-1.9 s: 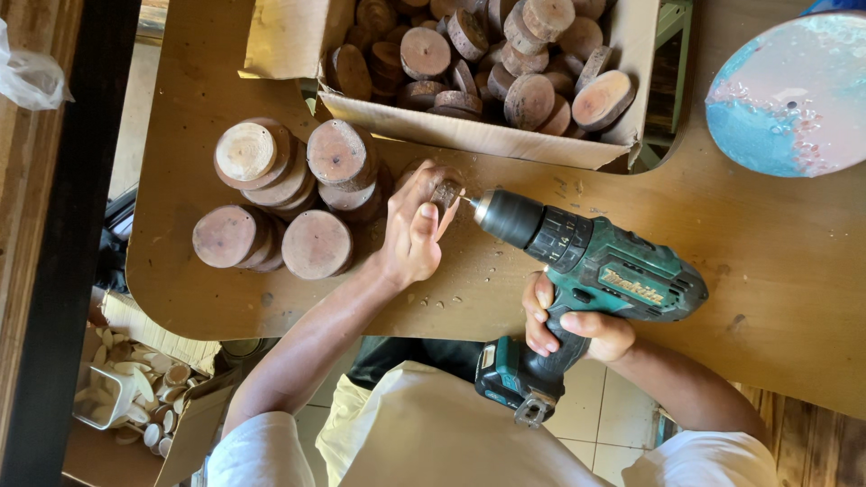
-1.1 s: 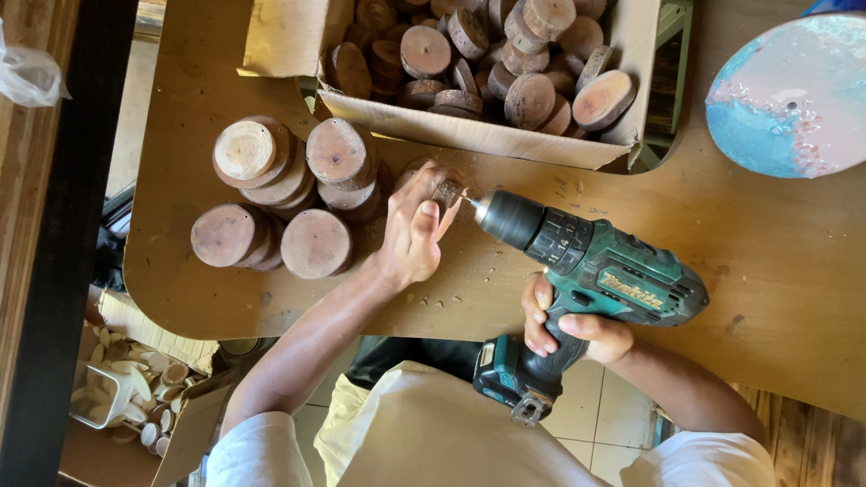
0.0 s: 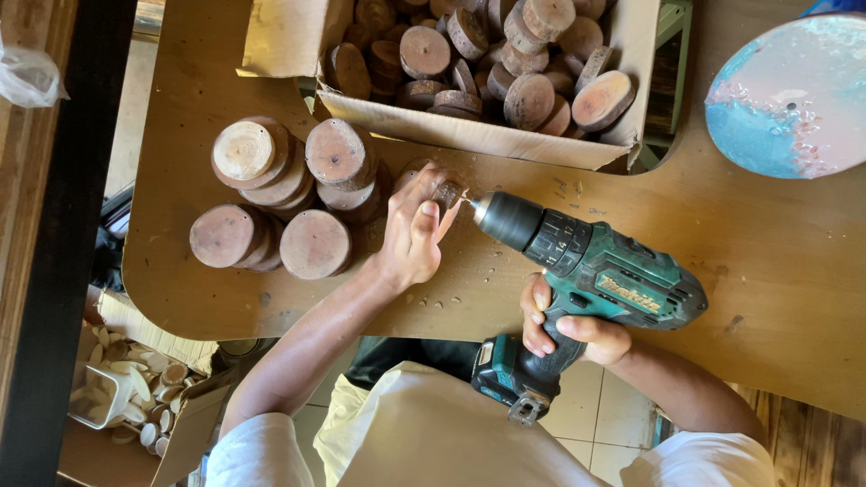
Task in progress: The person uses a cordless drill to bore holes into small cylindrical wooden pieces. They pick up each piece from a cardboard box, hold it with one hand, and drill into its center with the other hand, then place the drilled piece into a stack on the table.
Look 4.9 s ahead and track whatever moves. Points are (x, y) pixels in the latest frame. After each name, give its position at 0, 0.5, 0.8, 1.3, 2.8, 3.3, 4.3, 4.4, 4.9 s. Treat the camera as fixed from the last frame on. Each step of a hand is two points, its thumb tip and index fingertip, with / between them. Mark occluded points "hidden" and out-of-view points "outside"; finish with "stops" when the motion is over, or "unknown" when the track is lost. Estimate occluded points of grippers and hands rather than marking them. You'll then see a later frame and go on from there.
teal cordless drill: (594, 273) (593, 273) (593, 273) (594, 270) (597, 283) (604, 285) (607, 289) stops
left hand: (419, 199)/(465, 188) (418, 198)/(461, 192) (417, 199)/(459, 193) (418, 202)/(464, 187) (419, 210)/(464, 182) (459, 233)/(486, 170) (468, 210)/(467, 168) stops
right hand: (564, 328)/(540, 308) (562, 328)/(539, 309) (563, 328)/(540, 308) (566, 329)/(543, 309) (565, 339)/(541, 315) (569, 341)/(543, 316) (566, 343)/(541, 316) (566, 342)/(541, 316) (562, 349)/(541, 322)

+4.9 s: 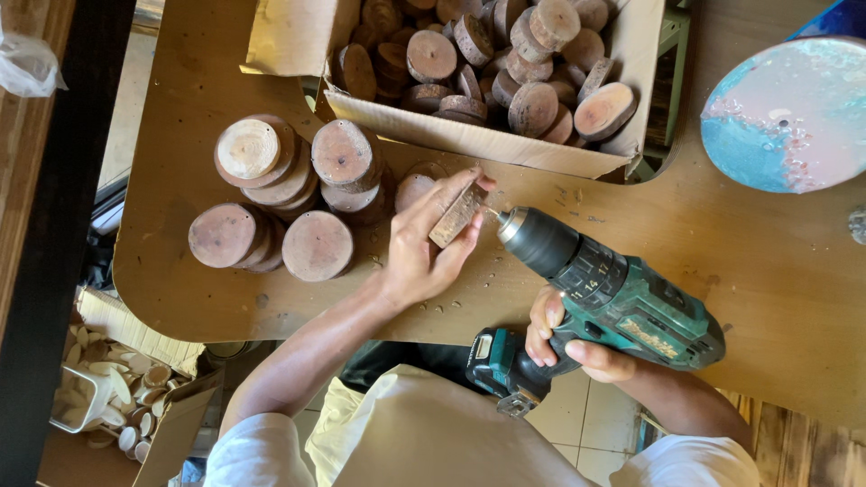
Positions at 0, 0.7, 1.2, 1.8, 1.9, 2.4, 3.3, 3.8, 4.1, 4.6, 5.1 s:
teal cordless drill: (614, 300) (611, 300) (611, 295) (605, 276) (613, 266) (637, 213) (624, 195) (624, 193) (618, 193) (588, 192) (588, 189)
bark-edged wooden disc: (457, 215) (465, 218) (467, 219) (435, 191) (430, 191) (427, 250) (444, 218) (431, 194) (428, 195) stops
left hand: (478, 216)/(478, 169) (484, 222)/(485, 175) (488, 222)/(489, 176) (460, 198)/(455, 159) (455, 194)/(446, 161) (443, 260)/(420, 223) (452, 259)/(455, 194) (430, 238)/(431, 173) (457, 236)/(464, 143) (411, 44)/(418, 23) (433, 61)/(430, 34)
right hand: (569, 354)/(548, 327) (569, 352)/(545, 327) (568, 349)/(545, 323) (574, 335)/(546, 297) (580, 323)/(550, 278) (613, 264)/(571, 208) (614, 247)/(573, 209) (612, 245)/(571, 208) (611, 242)/(568, 209) (594, 238)/(540, 214) (594, 228)/(538, 211)

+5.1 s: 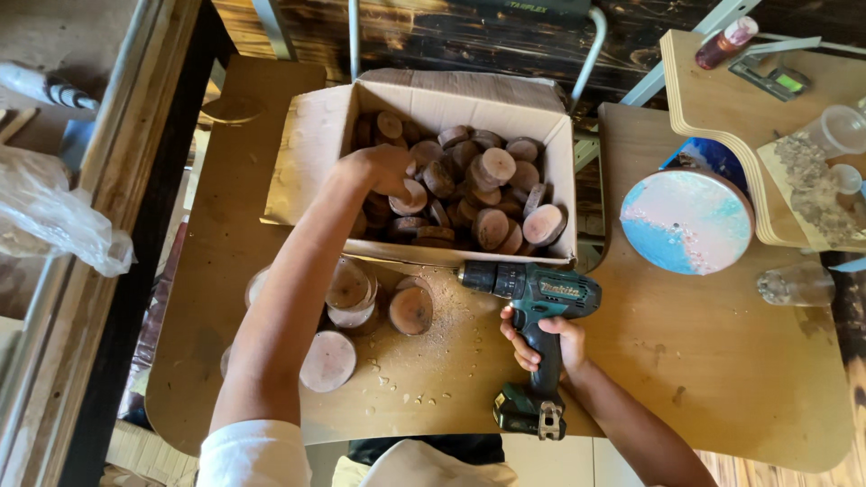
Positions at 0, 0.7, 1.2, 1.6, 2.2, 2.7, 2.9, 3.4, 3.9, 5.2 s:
teal cordless drill: (539, 292) (539, 291) (538, 293) (536, 297) (534, 300) (540, 306) (553, 315) (579, 345) (568, 313) (580, 363)
wooden disc with dark center: (407, 198) (410, 186) (437, 158) (477, 180) (458, 309) (447, 316) (433, 316) (421, 310) stops
left hand: (408, 203)/(404, 181) (409, 187)/(408, 177) (431, 165)/(426, 144) (466, 190)/(463, 161) (454, 309)/(453, 283) (421, 312)/(456, 281) (406, 315)/(446, 277) (394, 309)/(431, 273) (391, 300)/(409, 276) (396, 306)/(443, 272)
right hand: (548, 324)/(503, 312) (548, 324)/(502, 313) (543, 325)/(504, 318) (539, 329)/(502, 322) (539, 330)/(498, 318) (542, 338)/(503, 323) (550, 355)/(511, 331) (565, 393)/(527, 350) (563, 357)/(522, 323) (564, 414)/(524, 372)

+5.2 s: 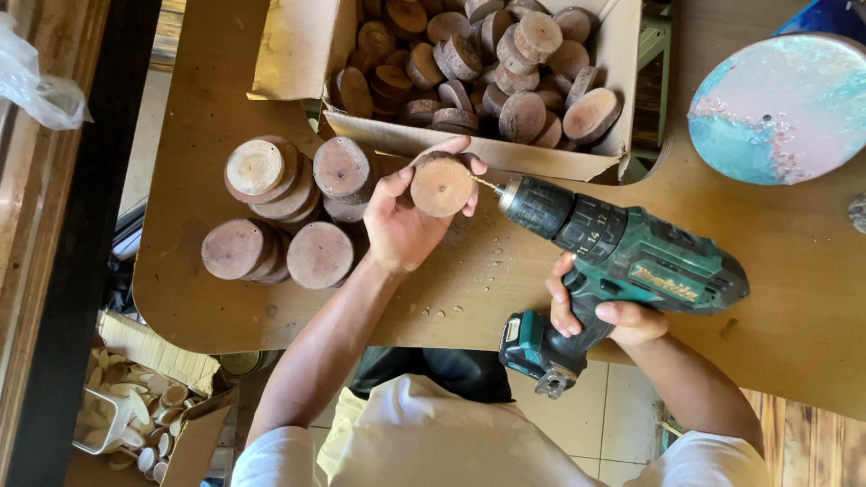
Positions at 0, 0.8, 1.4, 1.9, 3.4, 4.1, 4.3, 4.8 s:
teal cordless drill: (631, 260) (633, 220) (626, 193) (625, 194) (597, 320) (603, 277) stops
wooden disc with dark center: (441, 185) (447, 177) (434, 170) (428, 156) (435, 182) stops
left hand: (405, 176)/(466, 138) (411, 172)/(446, 121) (411, 176)/(428, 126) (421, 176)/(413, 118) (407, 176)/(460, 150) stops
right hand: (602, 318)/(558, 270) (610, 279)/(568, 232) (615, 245)/(569, 207) (614, 245)/(568, 207) (599, 289)/(542, 292) (563, 329)/(536, 282) stops

